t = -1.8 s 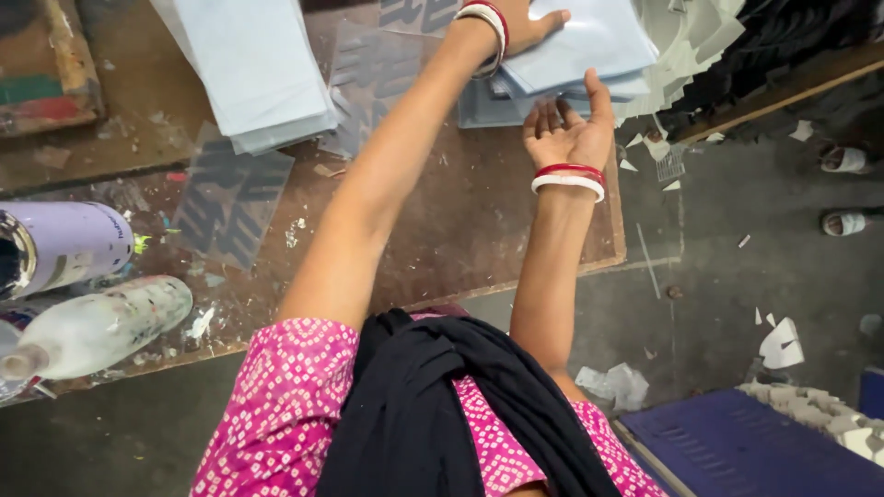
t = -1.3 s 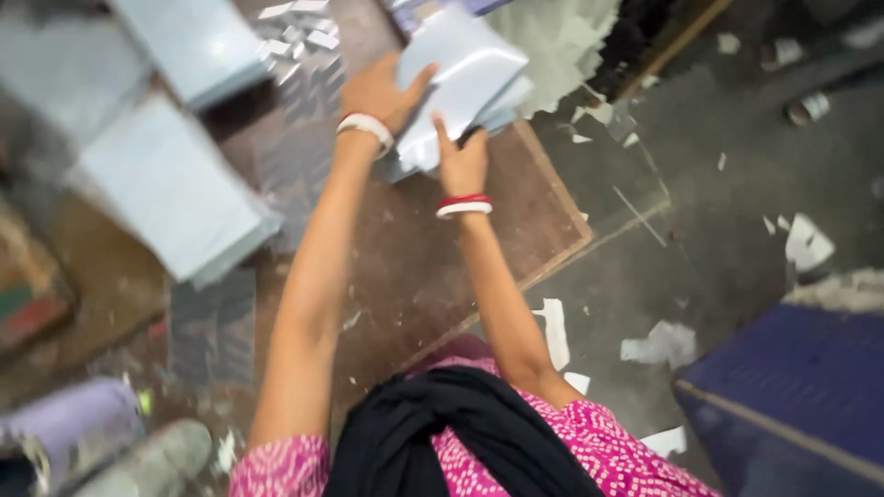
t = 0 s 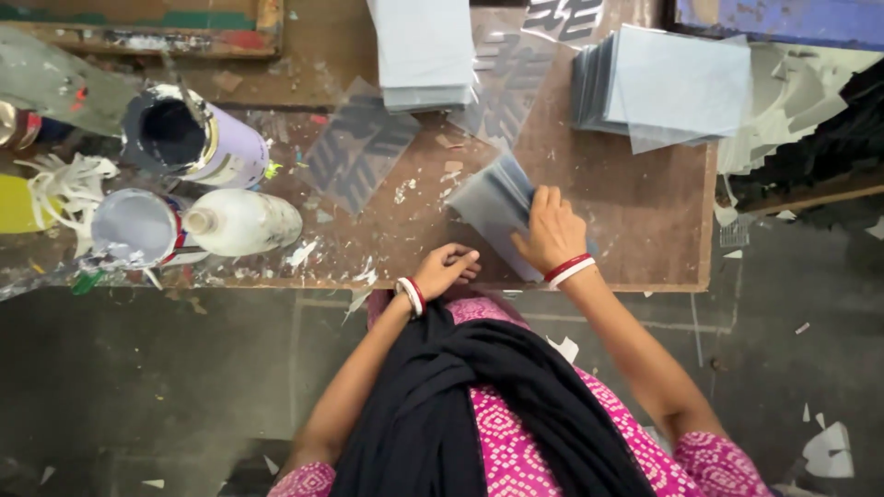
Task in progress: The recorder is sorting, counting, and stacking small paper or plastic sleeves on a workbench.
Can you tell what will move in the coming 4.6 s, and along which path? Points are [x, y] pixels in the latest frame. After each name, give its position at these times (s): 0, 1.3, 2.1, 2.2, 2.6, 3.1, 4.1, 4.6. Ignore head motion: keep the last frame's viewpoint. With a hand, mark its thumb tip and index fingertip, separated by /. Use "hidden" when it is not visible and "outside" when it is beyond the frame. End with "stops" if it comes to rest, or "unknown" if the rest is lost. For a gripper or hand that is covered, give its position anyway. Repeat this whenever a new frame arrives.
bundle of translucent plastic sleeves: [500, 210] [461, 244] [457, 196] [450, 192] [439, 198] [440, 186] [363, 181] [424, 217]
left hand: [473, 256]/[475, 257] [340, 246]/[406, 200] [433, 220]/[391, 189] [433, 220]/[379, 184] [443, 225]/[382, 173] [429, 215]/[404, 189] [371, 208]/[342, 196] [408, 250]/[375, 219]
right hand: [514, 235]/[538, 196] [510, 262]/[471, 220] [453, 215]/[460, 198] [450, 217]/[456, 198] [443, 231]/[483, 171] [451, 209]/[453, 187] [390, 248]/[409, 204] [468, 182]/[453, 178]

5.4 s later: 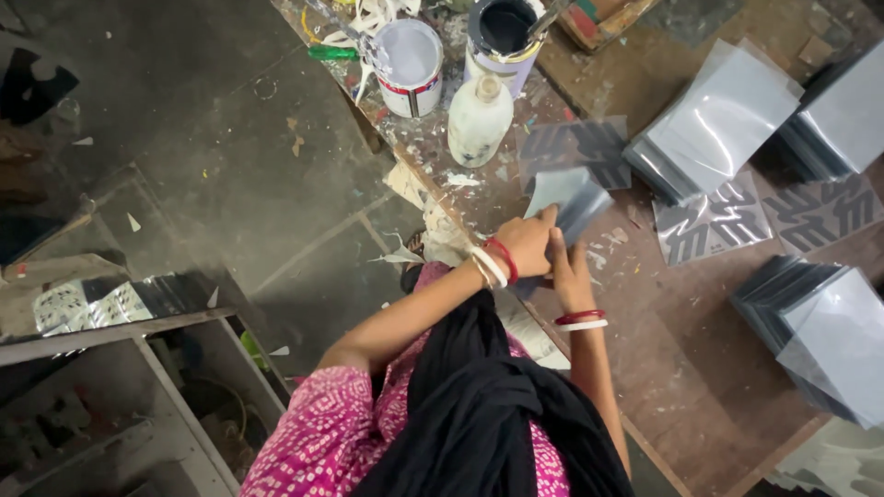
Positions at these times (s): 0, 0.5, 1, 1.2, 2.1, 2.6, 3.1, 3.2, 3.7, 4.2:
bundle of translucent plastic sleeves: [564, 214] [561, 248] [550, 214] [548, 216] [542, 220] [537, 222] [535, 218] [538, 219] [536, 217] [549, 221]
clear plastic sleeve: hidden hidden hidden hidden hidden [564, 230] [582, 227] [595, 242] [647, 295] hidden
left hand: [545, 252]/[546, 205] [533, 239]/[524, 208] [541, 228]/[539, 213] [536, 231]/[533, 217] [534, 233]/[529, 216] [529, 222]/[523, 212] [525, 216]/[523, 209] [525, 214]/[524, 208] [529, 227]/[525, 215] [540, 238]/[536, 219]
right hand: [554, 237]/[556, 247] [576, 262]/[600, 244] [555, 254]/[591, 245] [551, 267]/[567, 246] [640, 313]/[646, 306] [592, 271]/[598, 265] [585, 274]/[591, 253] [614, 287]/[627, 272] [595, 255]/[613, 252] [608, 285]/[631, 276]

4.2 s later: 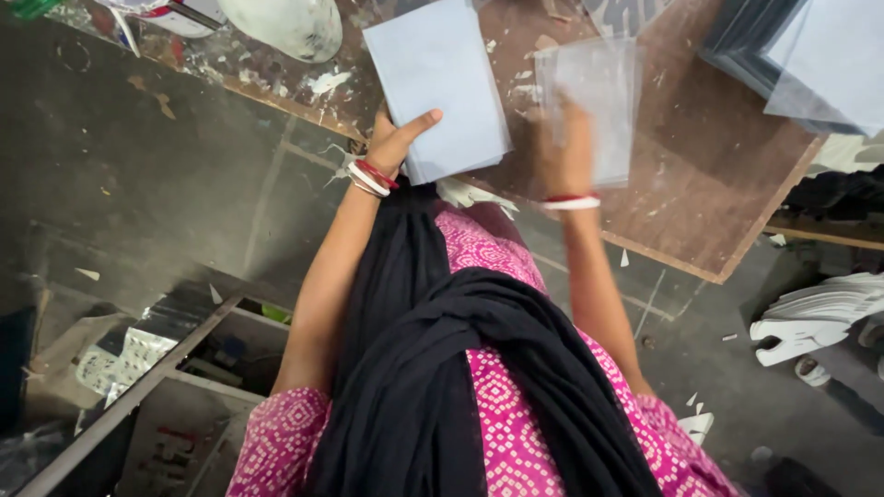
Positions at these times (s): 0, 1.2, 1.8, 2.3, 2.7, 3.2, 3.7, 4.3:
bundle of translucent plastic sleeves: [437, 86] [436, 88] [429, 92] [439, 89] [487, 87] [500, 90] [482, 83] [473, 86]
clear plastic sleeve: hidden hidden [450, 89] [465, 86] [514, 85] [657, 96] hidden hidden
left hand: [435, 114]/[424, 91] [417, 122]/[410, 90] [423, 121]/[413, 89] [437, 114]/[427, 85] [484, 112]/[471, 81] [492, 110]/[480, 86] [479, 114]/[466, 85] [478, 111]/[465, 87]
right hand: [540, 119]/[560, 93] [496, 108]/[505, 94] [453, 131]/[454, 116] [466, 123]/[469, 120] [513, 121]/[511, 120] [696, 119]/[701, 116] [627, 108]/[632, 98] [531, 127]/[542, 93]

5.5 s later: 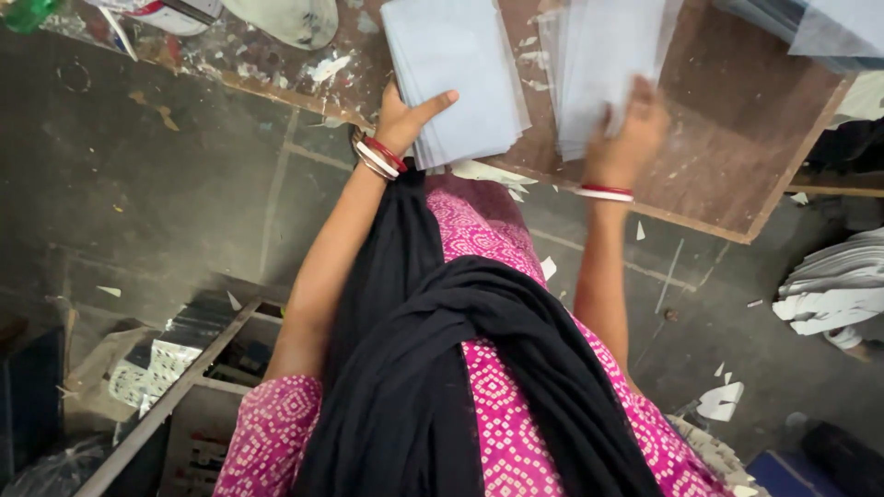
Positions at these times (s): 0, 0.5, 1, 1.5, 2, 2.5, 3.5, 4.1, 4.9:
right hand: [602, 115]/[615, 84] [515, 106]/[522, 74] [495, 108]/[516, 81] [520, 125]/[511, 84] [545, 108]/[552, 83] [631, 111]/[642, 91] [530, 96]/[543, 73] [529, 107]/[541, 85] [533, 94]/[544, 84]

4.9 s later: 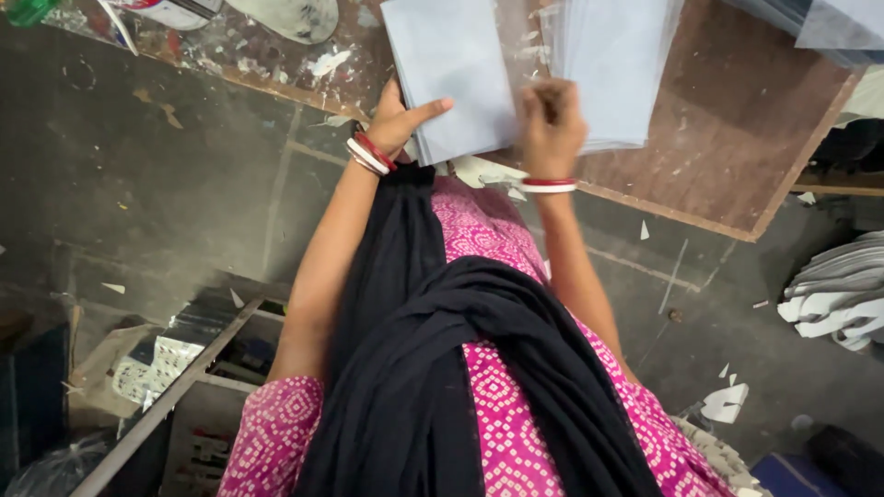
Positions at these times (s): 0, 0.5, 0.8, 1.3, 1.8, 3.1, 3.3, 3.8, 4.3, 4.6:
left hand: [446, 102]/[435, 67] [451, 100]/[436, 64] [455, 96]/[435, 61] [447, 95]/[433, 66] [440, 93]/[430, 65] [432, 113]/[435, 68] [432, 113]/[428, 68] [431, 110]/[423, 65] [428, 107]/[422, 65] [426, 106]/[419, 63]
right hand: [535, 92]/[546, 82] [558, 96]/[572, 75] [525, 98]/[527, 73] [525, 96]/[533, 72] [655, 91]/[673, 65] [449, 141]/[487, 102] [446, 138]/[472, 113] [458, 139]/[472, 131] [450, 159]/[464, 133] [454, 159]/[463, 137]

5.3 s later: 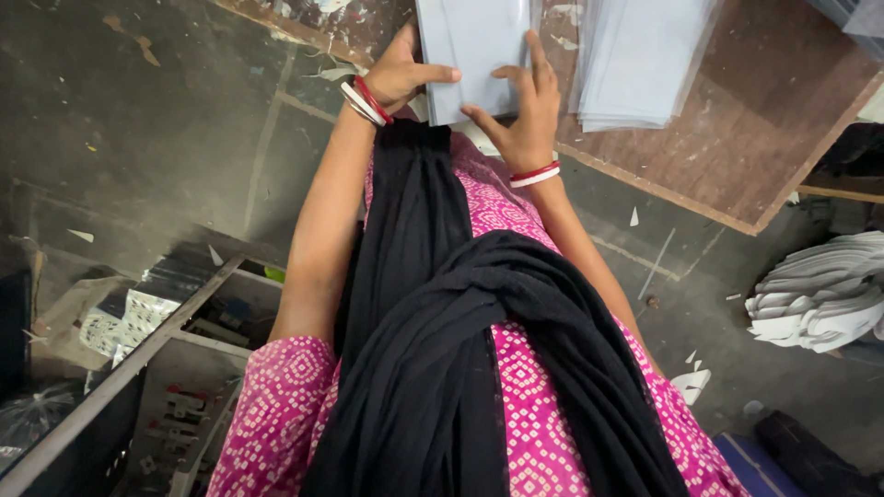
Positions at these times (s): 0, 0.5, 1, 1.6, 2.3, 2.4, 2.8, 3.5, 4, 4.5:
clear plastic sleeve: [492, 39] [488, 41] [494, 43] [517, 31] [529, 26] [533, 23] hidden hidden hidden hidden
left hand: [456, 76]/[448, 11] [459, 75]/[450, 15] [465, 67]/[451, 18] [464, 66]/[454, 16] [469, 70]/[459, 20] [468, 70]/[461, 21] [470, 73]/[463, 19] [474, 70]/[459, 25] [470, 62]/[458, 26] [466, 58]/[453, 22]
right hand: [467, 108]/[499, 77] [473, 106]/[520, 53] [472, 93]/[523, 45] [509, 74]/[548, 60] [524, 47]/[553, 41] [519, 41]/[554, 28] [549, 20]/[575, 3] [500, 74]/[542, 39] [677, 67]/[709, 36] [684, 51]/[683, 53]

